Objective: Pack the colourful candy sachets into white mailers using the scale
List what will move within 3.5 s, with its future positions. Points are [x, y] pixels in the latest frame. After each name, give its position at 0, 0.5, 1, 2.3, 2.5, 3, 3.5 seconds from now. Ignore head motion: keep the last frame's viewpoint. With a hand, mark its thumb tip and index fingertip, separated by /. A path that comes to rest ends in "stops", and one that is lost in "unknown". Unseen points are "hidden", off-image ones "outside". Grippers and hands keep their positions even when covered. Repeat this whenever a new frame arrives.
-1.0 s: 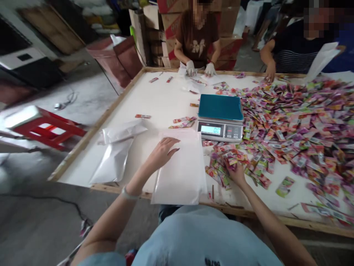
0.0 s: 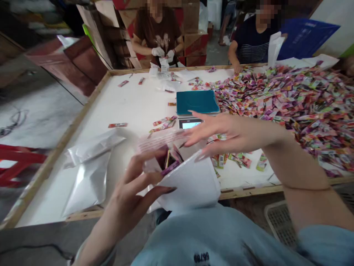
white bubble mailer: [185, 176] [183, 174] [184, 171] [209, 173] [206, 184] [198, 179] [202, 175]
handful of colourful candy sachets: [170, 159] [181, 164] [180, 163] [201, 179] hidden hidden hidden
handful of colourful candy sachets: hidden [228, 154] [231, 152] [233, 134] [209, 172] [201, 183] [204, 176]
left hand: [164, 182]/[165, 184] [163, 189]/[167, 195] [166, 188]/[168, 192] [200, 196]/[204, 195] [201, 195]/[202, 194] [188, 175]/[183, 149] [189, 164]/[194, 160]
right hand: [203, 144]/[194, 140] [225, 158]/[224, 153] [227, 148]/[229, 146] [232, 142]/[223, 128] [219, 175]/[204, 171] [214, 192]/[200, 183] [213, 160]/[210, 157]

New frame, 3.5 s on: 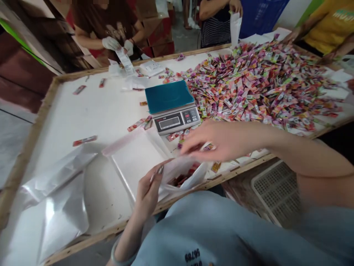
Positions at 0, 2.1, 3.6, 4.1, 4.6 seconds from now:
white bubble mailer: [181, 176] [187, 189] [127, 145] [88, 163] [121, 153]
handful of colourful candy sachets: [184, 176] [195, 181] [142, 147] [113, 156] [126, 156]
handful of colourful candy sachets: hidden hidden [189, 170] [191, 157] [188, 156]
left hand: [164, 169]/[172, 162] [185, 183]/[193, 164] [132, 161]/[122, 159] [127, 163]/[115, 159] [137, 164]/[130, 158]
right hand: [189, 158]/[187, 154] [197, 191]/[194, 187] [150, 166]/[150, 158] [191, 159]/[199, 151] [195, 158]/[186, 153]

